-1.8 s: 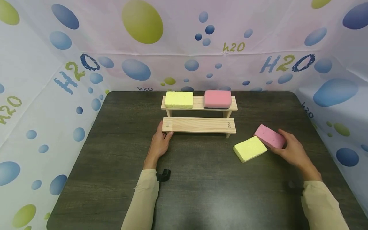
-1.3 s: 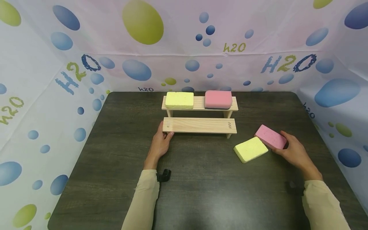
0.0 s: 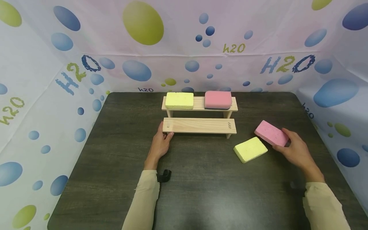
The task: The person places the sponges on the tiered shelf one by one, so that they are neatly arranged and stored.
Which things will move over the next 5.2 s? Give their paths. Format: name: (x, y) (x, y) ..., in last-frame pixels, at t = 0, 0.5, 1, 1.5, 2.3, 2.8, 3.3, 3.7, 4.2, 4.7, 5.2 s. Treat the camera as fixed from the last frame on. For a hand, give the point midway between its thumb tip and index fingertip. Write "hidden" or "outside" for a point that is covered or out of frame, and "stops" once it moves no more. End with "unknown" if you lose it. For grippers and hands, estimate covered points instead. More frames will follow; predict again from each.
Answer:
pink sponge: (271, 134) (263, 131) (246, 129) (231, 127) (208, 124) (190, 124) (183, 124) (179, 123) stops
right hand: (279, 137) (271, 134) (254, 131) (237, 129) (214, 125) (196, 124) (188, 124) (183, 122) (183, 122) (184, 123) (188, 122)

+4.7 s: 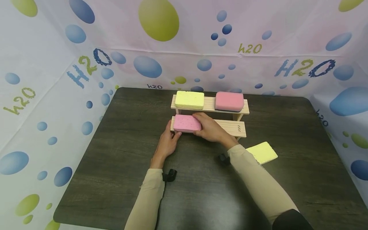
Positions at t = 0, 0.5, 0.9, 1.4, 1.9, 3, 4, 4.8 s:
yellow sponge: (263, 153) (263, 153) (263, 153) (263, 153) (263, 153) (263, 153) (273, 156) (274, 154)
right hand: (193, 123) (197, 123) (202, 125) (217, 128) (236, 132) (266, 145) (267, 152) (267, 152)

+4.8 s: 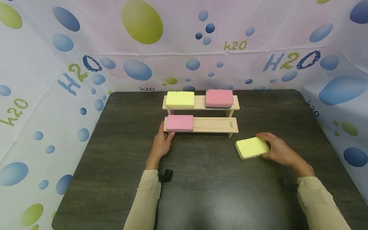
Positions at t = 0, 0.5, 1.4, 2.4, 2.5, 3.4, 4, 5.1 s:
yellow sponge: (252, 148) (249, 144) (232, 129) (222, 124) stops
right hand: (260, 145) (257, 142) (240, 130) (229, 124) stops

